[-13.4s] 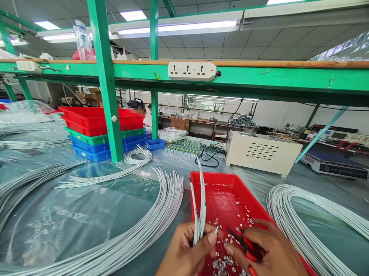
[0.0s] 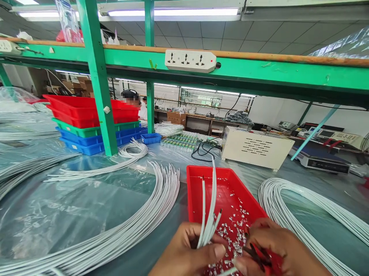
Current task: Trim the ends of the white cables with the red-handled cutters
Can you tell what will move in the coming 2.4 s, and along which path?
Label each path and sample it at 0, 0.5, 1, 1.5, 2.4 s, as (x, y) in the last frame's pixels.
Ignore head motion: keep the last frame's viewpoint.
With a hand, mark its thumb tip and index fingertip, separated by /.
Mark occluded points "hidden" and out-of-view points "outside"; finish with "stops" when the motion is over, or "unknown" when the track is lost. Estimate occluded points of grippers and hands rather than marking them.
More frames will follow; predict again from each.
handful of white cables: (207, 232) (186, 210) (205, 222) (200, 220) (198, 218)
red-handled cutters: (259, 258) (253, 250) (246, 242) (240, 234) (236, 236)
left hand: (227, 243)/(227, 247) (196, 206)/(198, 208) (219, 234)/(214, 230) (220, 228)/(214, 222) (215, 223)/(214, 229)

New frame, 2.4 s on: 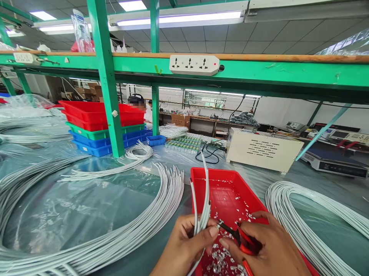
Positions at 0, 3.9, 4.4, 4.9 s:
handful of white cables: (203, 220) (210, 232) (212, 232) (213, 234)
red-handled cutters: (242, 241) hidden (247, 231) (248, 228)
left hand: (221, 226)/(219, 232) (234, 246)/(230, 258) (226, 237)/(231, 262) (226, 245)/(241, 272)

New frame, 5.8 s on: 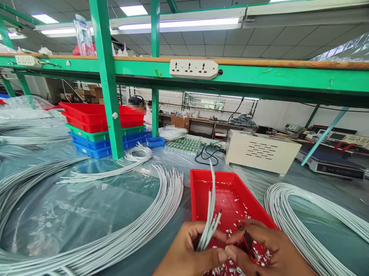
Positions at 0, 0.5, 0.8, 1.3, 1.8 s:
handful of white cables: (208, 232) (201, 223) (201, 222) (196, 224) (199, 227)
left hand: (230, 253)/(225, 244) (218, 228)/(213, 228) (220, 229)/(214, 228) (217, 223)/(221, 232) (218, 230)/(218, 238)

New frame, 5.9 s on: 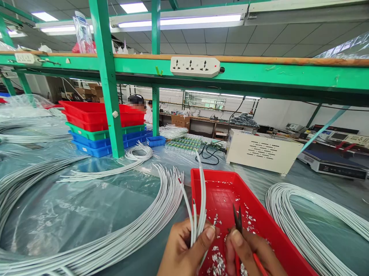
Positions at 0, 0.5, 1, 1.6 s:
handful of white cables: (198, 226) (207, 231) (209, 233) (209, 234)
left hand: (217, 224)/(217, 247) (227, 237)/(225, 263) (231, 246)/(226, 251) (232, 247)/(229, 256)

